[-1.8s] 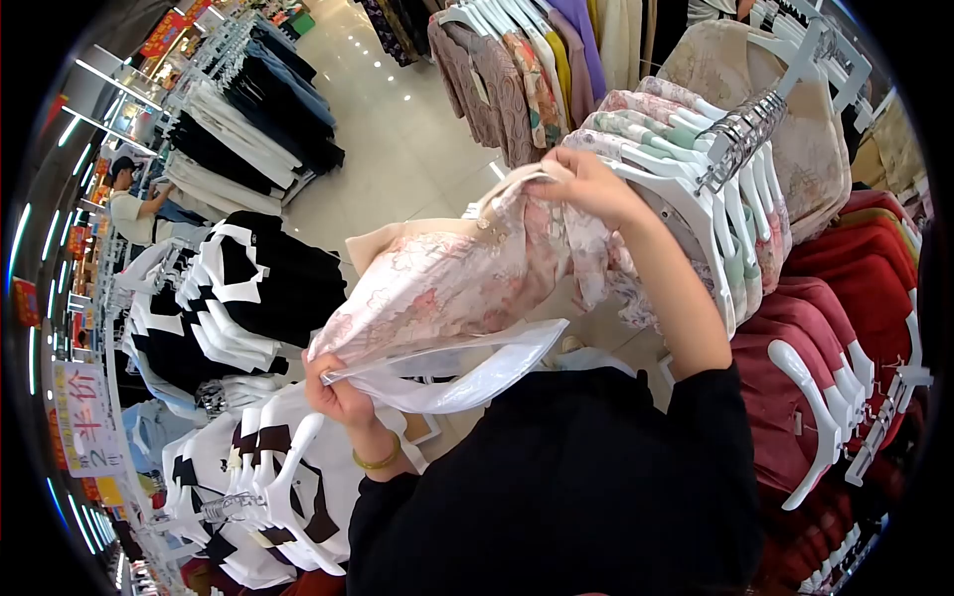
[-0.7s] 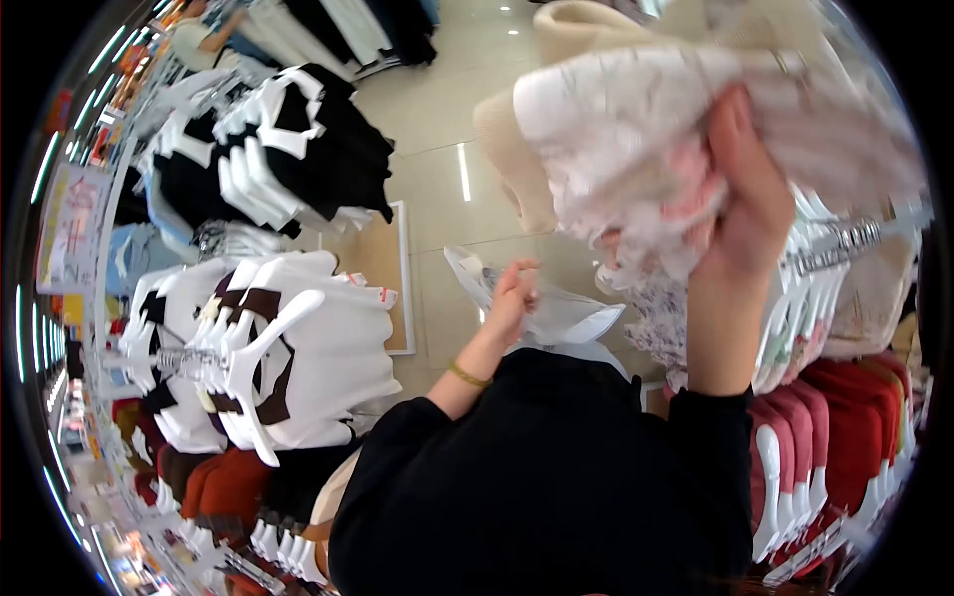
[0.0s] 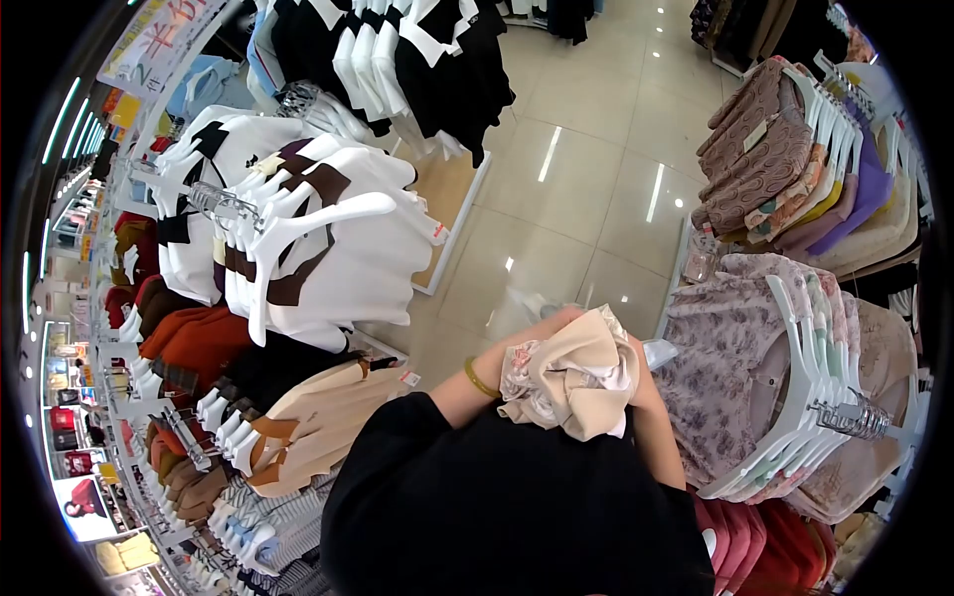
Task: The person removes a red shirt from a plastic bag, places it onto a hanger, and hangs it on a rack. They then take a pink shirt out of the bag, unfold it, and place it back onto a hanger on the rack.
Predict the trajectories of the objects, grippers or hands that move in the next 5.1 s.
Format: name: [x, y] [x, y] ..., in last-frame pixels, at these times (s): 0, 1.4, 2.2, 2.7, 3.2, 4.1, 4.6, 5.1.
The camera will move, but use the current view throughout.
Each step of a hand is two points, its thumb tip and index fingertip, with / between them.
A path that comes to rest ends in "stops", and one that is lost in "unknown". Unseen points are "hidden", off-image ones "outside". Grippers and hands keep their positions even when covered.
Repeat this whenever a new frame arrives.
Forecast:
pink floral top with beige collar: [569, 375] [601, 359] [661, 391] [634, 368] [613, 256] [607, 8] outside outside
clear plastic bag: [544, 310] [688, 327] [645, 391] [629, 376] [613, 256] [612, 12] outside outside
left hand: [600, 365]/[617, 342] [592, 313]/[593, 322] [613, 332]/[609, 350] [597, 413]/[595, 420] [606, 251]/[607, 263] [590, 59]/[590, 68] [543, 33]/[546, 33] outside
right hand: [588, 373]/[589, 330] [576, 341]/[578, 323] [601, 347]/[606, 342] [574, 313]/[579, 309] [580, 306]/[586, 313] [668, 86]/[663, 84] outside outside

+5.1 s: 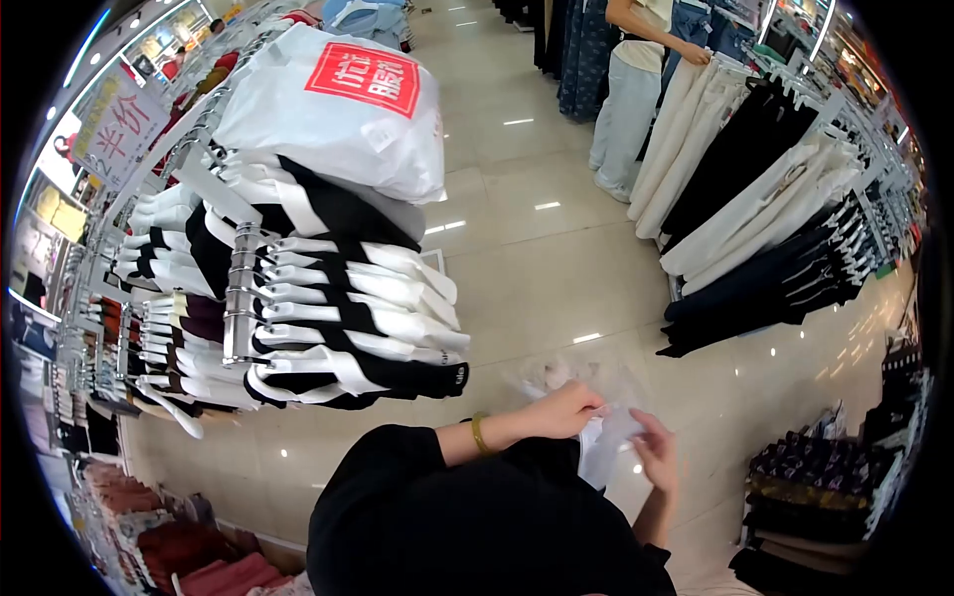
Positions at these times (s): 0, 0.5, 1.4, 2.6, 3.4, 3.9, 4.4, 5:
pink floral top with beige collar: [574, 380] [622, 276] [495, 149] [437, 219] [433, 248] [425, 181] hidden hidden
clear plastic bag: [593, 410] [625, 283] [499, 152] [437, 221] [433, 251] [425, 182] hidden hidden
left hand: [595, 412]/[600, 416] [616, 356]/[625, 352] [517, 233]/[515, 220] [419, 247]/[412, 244] [412, 272]/[404, 278] [502, 222]/[494, 237] [501, 55]/[486, 55] [459, 63]/[444, 51]
right hand: [627, 443]/[632, 416] [597, 363]/[598, 355] [518, 217]/[513, 215] [521, 211]/[521, 215] [520, 207]/[522, 209] [503, 170]/[504, 171] outside outside

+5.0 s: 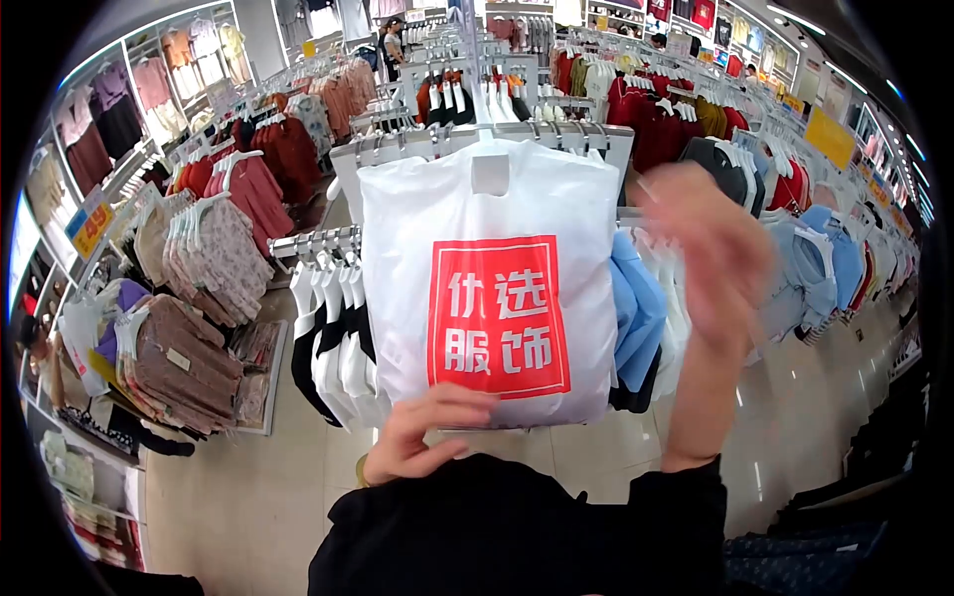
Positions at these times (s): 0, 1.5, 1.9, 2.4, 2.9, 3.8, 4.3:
white shopping bag with red logo: [489, 291] [475, 285] [490, 290] [498, 301] [500, 324] [512, 318] [514, 294]
red shirt with white collar: hidden hidden [499, 302] [499, 302] [484, 336] [523, 325] [620, 258]
left hand: [472, 459]/[494, 438] [448, 424]/[434, 378] [428, 409]/[350, 311] [432, 386]/[435, 381] [429, 400]/[446, 395] [442, 399]/[457, 390] [480, 405]/[499, 386]
right hand: [677, 254]/[664, 227] [486, 141]/[482, 145] [509, 399]/[500, 377] [528, 406]/[589, 415] [502, 310]/[493, 261] [544, 272]/[530, 238] [718, 169]/[716, 144]

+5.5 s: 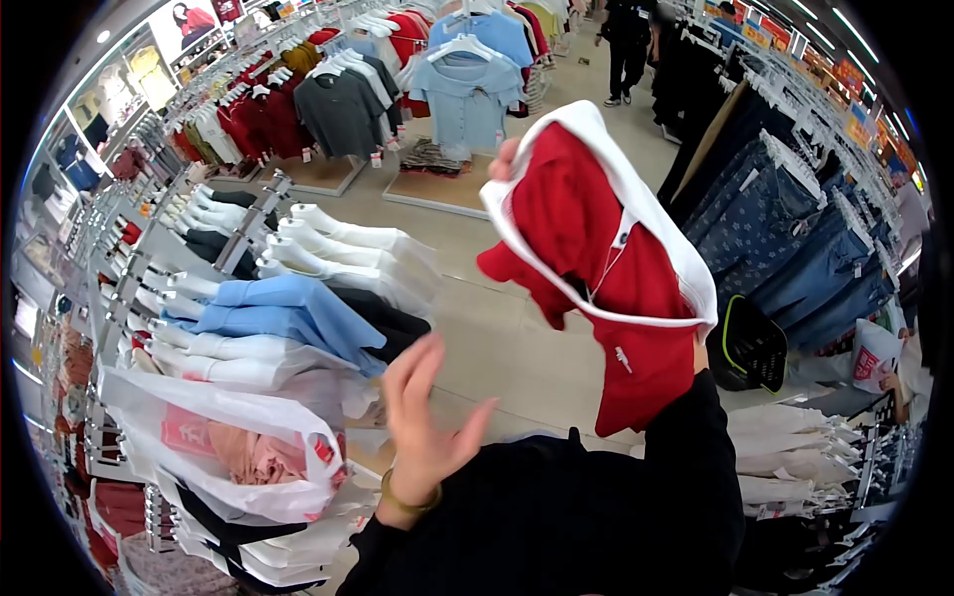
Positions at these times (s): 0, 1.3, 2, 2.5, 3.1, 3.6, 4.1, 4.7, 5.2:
red shirt with white collar: [604, 268] [475, 149] [468, 107] [393, 150] [268, 104] [243, 96] [239, 120] [216, 135] [215, 126]
left hand: [484, 397]/[442, 349] [420, 158]/[407, 145] [431, 126]/[426, 114] [368, 184]/[366, 182] [238, 117]/[238, 112] [205, 101]/[204, 101] [232, 99]/[228, 100] [204, 129]/[200, 133] [202, 134]/[201, 133]
right hand: [557, 145]/[511, 148] [523, 134]/[517, 129] [506, 100]/[498, 93] [403, 124]/[398, 123] [288, 75]/[287, 74] [246, 70]/[245, 76] [257, 128]/[254, 132] [231, 130]/[229, 133] [226, 116]/[227, 116]

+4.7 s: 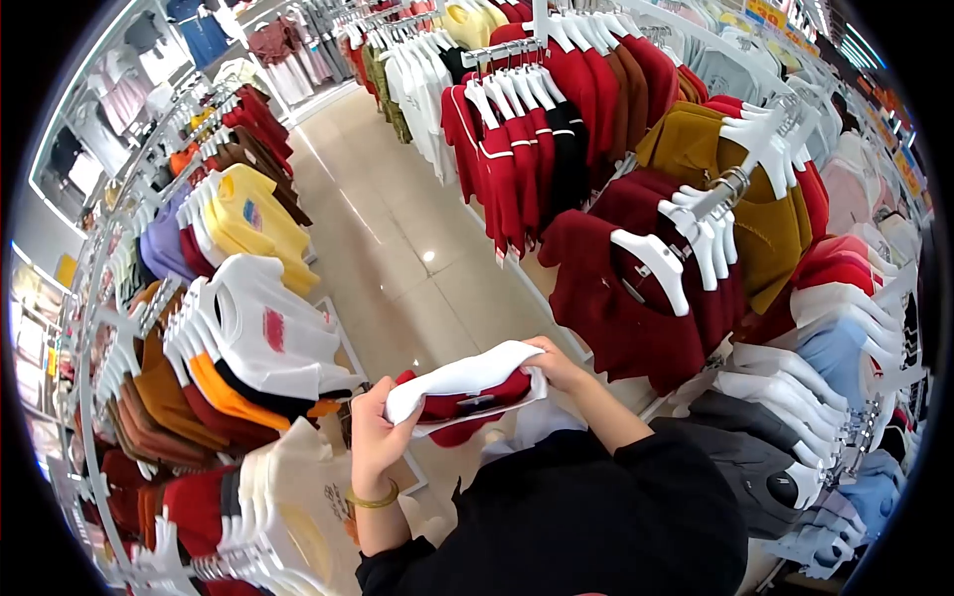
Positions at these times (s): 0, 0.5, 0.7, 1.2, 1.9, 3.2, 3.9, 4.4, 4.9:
red shirt with white collar: [465, 395] [445, 226] [450, 200] [449, 171] [414, 163] [399, 175] [390, 160] [382, 150] [394, 131]
bunch of red tops with white piping on hangers: [492, 164] [492, 164] [492, 164] [494, 146] [475, 153] [473, 163] [491, 153] [505, 150] [504, 154]
left hand: [422, 398]/[400, 409] [391, 238]/[388, 232] [410, 208]/[408, 200] [430, 172]/[434, 164] [392, 165]/[397, 157] [383, 177]/[388, 170] [376, 168]/[379, 162] [375, 148]/[378, 142] [388, 113]/[382, 113]
right hand: [516, 362]/[504, 357] [496, 218]/[497, 208] [492, 173]/[494, 167] [512, 131]/[529, 113] [472, 146]/[491, 124] [485, 138]/[502, 120] [469, 119]/[478, 107] [492, 107]/[501, 97] [416, 154]/[416, 138]

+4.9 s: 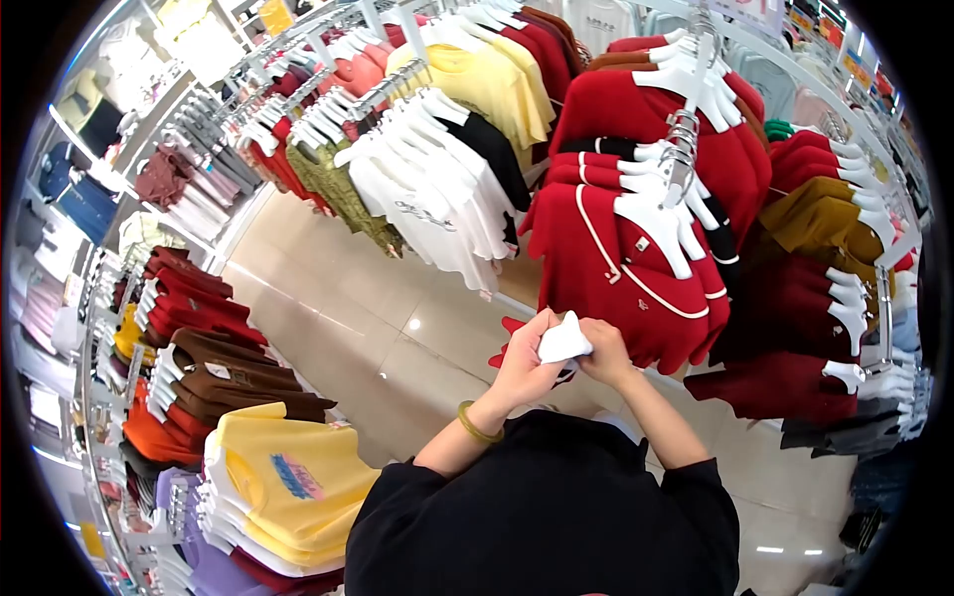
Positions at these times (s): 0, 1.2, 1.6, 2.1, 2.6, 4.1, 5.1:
red shirt with white collar: [555, 346] [592, 291] [668, 446] [757, 501] [793, 544] [833, 542] [737, 570]
left hand: [576, 344]/[561, 345] [533, 265]/[562, 263] [605, 372]/[610, 381] [757, 469]/[770, 468] [800, 522]/[805, 510] [851, 524]/[846, 529] [770, 578]/[758, 585]
right hand: [578, 351]/[571, 330] [663, 329]/[658, 318] [719, 476]/[699, 468] [758, 517]/[763, 486] [771, 586]/[786, 555] [821, 555]/[817, 560] [701, 574]/[694, 574]

